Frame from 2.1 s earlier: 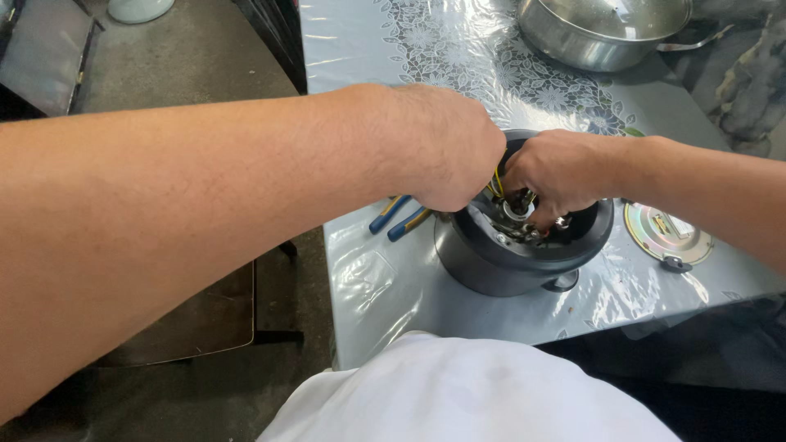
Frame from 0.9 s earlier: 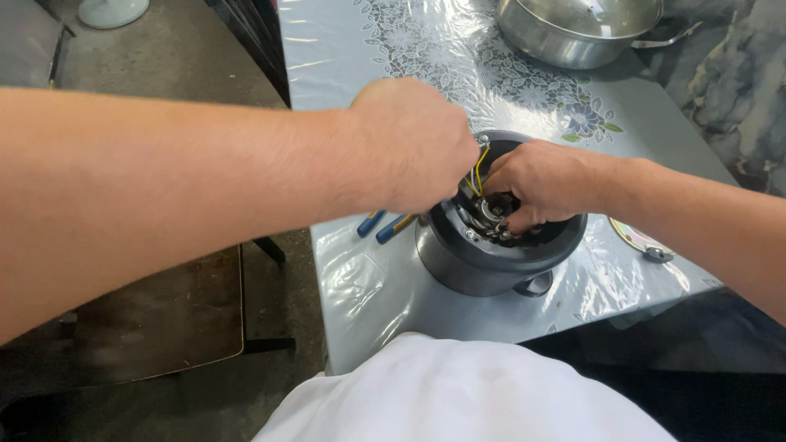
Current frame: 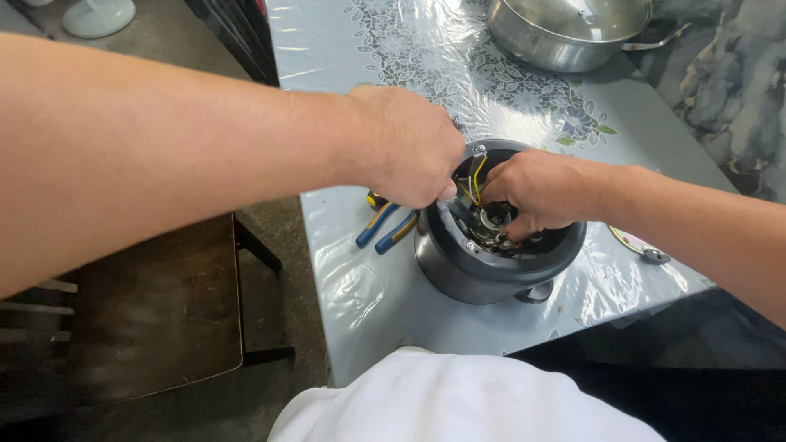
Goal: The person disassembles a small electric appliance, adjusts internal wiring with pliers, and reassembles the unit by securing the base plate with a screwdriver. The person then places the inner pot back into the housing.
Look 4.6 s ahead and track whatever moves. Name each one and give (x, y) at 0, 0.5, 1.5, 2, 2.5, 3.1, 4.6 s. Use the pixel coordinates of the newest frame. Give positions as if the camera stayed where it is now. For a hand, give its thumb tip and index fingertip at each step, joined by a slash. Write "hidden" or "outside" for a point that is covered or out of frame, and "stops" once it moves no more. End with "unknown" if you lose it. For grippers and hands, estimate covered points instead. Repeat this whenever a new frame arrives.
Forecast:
black-handled kitchen knife: (451, 203) (446, 200) (448, 211) (432, 206) (433, 202) (435, 203) (455, 207)
left hand: (445, 197)/(414, 177) (451, 187)/(403, 176) (444, 203)/(413, 189) (433, 194)/(378, 198) (431, 186)/(383, 195) (442, 195)/(398, 181) (444, 213)/(411, 196)

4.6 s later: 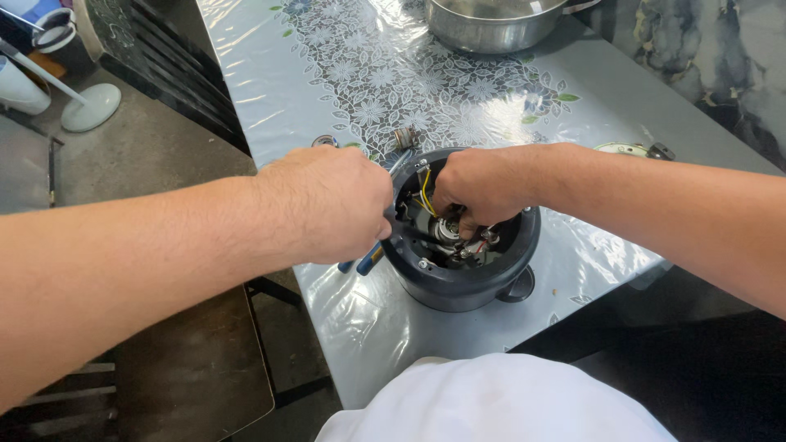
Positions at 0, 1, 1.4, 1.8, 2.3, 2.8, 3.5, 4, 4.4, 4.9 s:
small dark metallic rice cooker housing: (462, 232) (458, 231) (460, 229) (442, 239) (460, 233) (464, 211) (467, 213) stops
black-handled kitchen knife: (398, 227) (373, 221) (393, 169) (380, 151) (393, 276) hidden hidden hidden hidden hidden
left hand: (386, 236)/(356, 225) (356, 250)/(322, 260) (392, 218)/(381, 206) (380, 179)/(368, 192) (379, 319)/(353, 343) (425, 291)/(396, 312) (436, 262)/(416, 287) (427, 246)/(422, 275) (423, 260)/(410, 286) (431, 267)/(423, 273)
right hand: (470, 242)/(443, 222) (467, 217)/(486, 151) (487, 218)/(535, 167) (482, 251)/(488, 196) (466, 246)/(429, 213) (455, 230)/(459, 195) (472, 214)/(455, 193) (458, 227)/(458, 191) (463, 220)/(453, 196) (465, 225)/(452, 202)

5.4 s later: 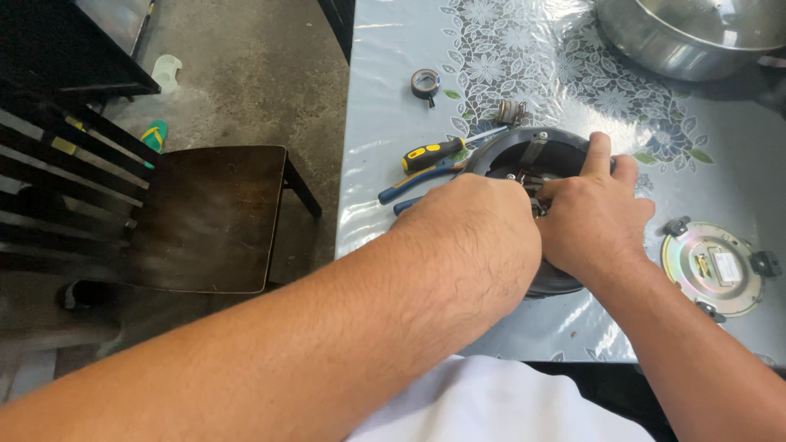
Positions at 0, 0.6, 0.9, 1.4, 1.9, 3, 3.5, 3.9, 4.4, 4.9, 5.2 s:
black-handled kitchen knife: hidden (488, 243) (460, 261) (495, 209) hidden hidden hidden (495, 318) (479, 299) (345, 257) (254, 229)
left hand: (468, 279)/(463, 275) (514, 225)/(510, 254) (510, 226)/(517, 247) (455, 247)/(433, 272) (467, 302)/(451, 296) (495, 338)/(495, 303) (547, 299)/(522, 284) (535, 309)/(507, 304) (523, 286)/(481, 286) (445, 213)/(379, 244) (348, 143)/(299, 209)
right hand: (525, 224)/(539, 200) (520, 227)/(541, 195) (515, 222)/(543, 193) (524, 233)/(537, 198) (552, 218)/(540, 189) (548, 219)/(540, 198) (519, 220)/(540, 196) (515, 227)/(541, 193) (522, 218)/(540, 193) (520, 217)/(544, 155) (515, 231)/(525, 193)

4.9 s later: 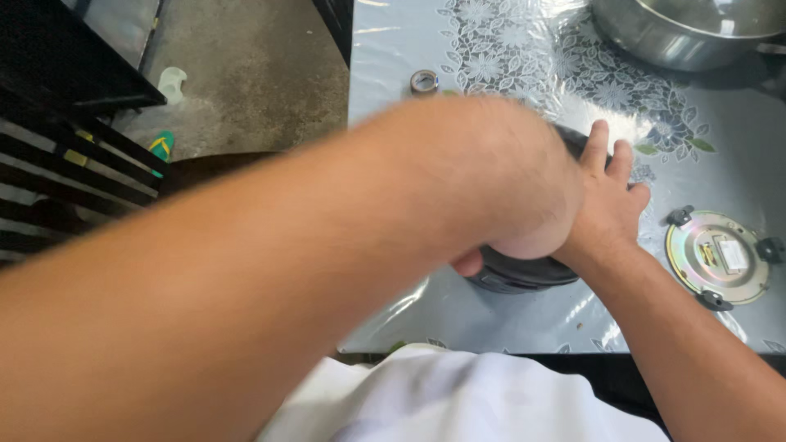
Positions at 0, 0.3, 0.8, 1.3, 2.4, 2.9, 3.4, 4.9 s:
small dark metallic rice cooker housing: (532, 211) (534, 215) (530, 222) (531, 229) (519, 221) (523, 221) (575, 129) (525, 222)
black-handled kitchen knife: (337, 265) (241, 238) (366, 191) (375, 197) stops
left hand: (439, 216)/(371, 251) (338, 145)/(288, 215) (373, 205)/(359, 213) (457, 164)/(455, 154) (509, 242)/(515, 212) (508, 99)/(494, 115) (466, 67)/(492, 95) (502, 249)/(502, 232)
right hand: (518, 215)/(541, 151) (512, 230)/(522, 191) (512, 218)/(521, 178) (601, 248)/(628, 231) (604, 216)/(620, 186) (661, 244)/(594, 250) (755, 168)/(686, 140) (619, 261)/(615, 242)

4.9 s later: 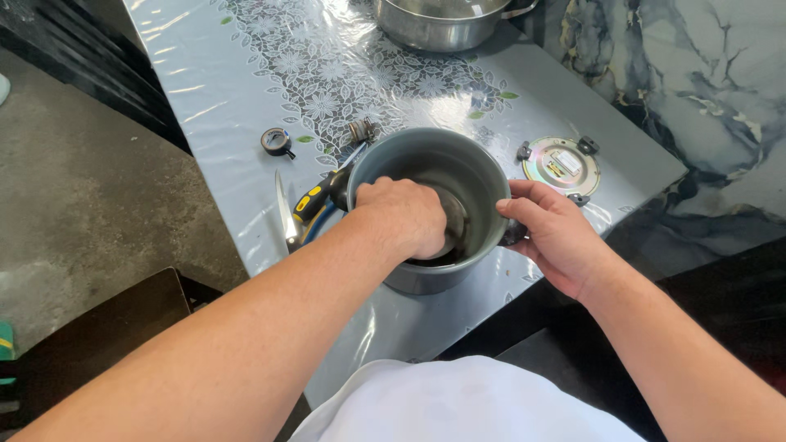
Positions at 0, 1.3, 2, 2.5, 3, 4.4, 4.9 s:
small dark metallic rice cooker housing: (429, 209) (430, 214) (459, 216) (457, 213) (456, 210) (439, 202) (413, 166)
left hand: (423, 237)/(417, 225) (338, 138)/(359, 149) (390, 181)/(401, 224) (375, 177)/(369, 177) (427, 220)/(407, 203) (357, 135)/(373, 168) (321, 172)/(364, 175)
right hand: (504, 201)/(495, 190) (526, 176)/(524, 195) (506, 244)/(506, 253) (529, 176)/(536, 167) (464, 234)/(465, 194) (513, 148)/(498, 161) (498, 115)/(485, 78)

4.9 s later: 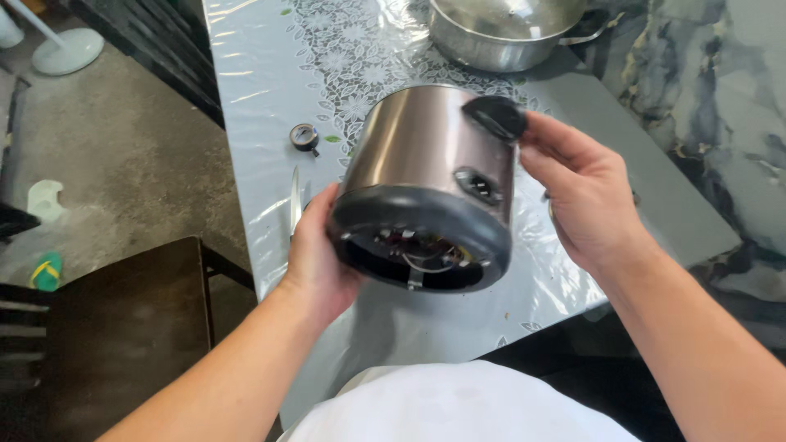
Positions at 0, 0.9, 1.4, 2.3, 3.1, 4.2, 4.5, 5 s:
small dark metallic rice cooker housing: (426, 190) (426, 215) (458, 250) (453, 250) (467, 247) (451, 220) (444, 215) (439, 220)
left hand: (330, 185)/(375, 193) (314, 189)/(372, 202) (351, 194)/(398, 234) (445, 328)/(469, 276) (477, 349)/(496, 318) (394, 304)/(426, 273) (394, 308)/(422, 277) (390, 315)/(414, 282)
right hand: (522, 153)/(515, 110) (464, 123)/(453, 100) (465, 158)/(452, 141) (457, 160)/(456, 133) (504, 176)/(498, 149) (409, 147)/(412, 98) (407, 150)/(416, 105) (393, 160)/(399, 117)

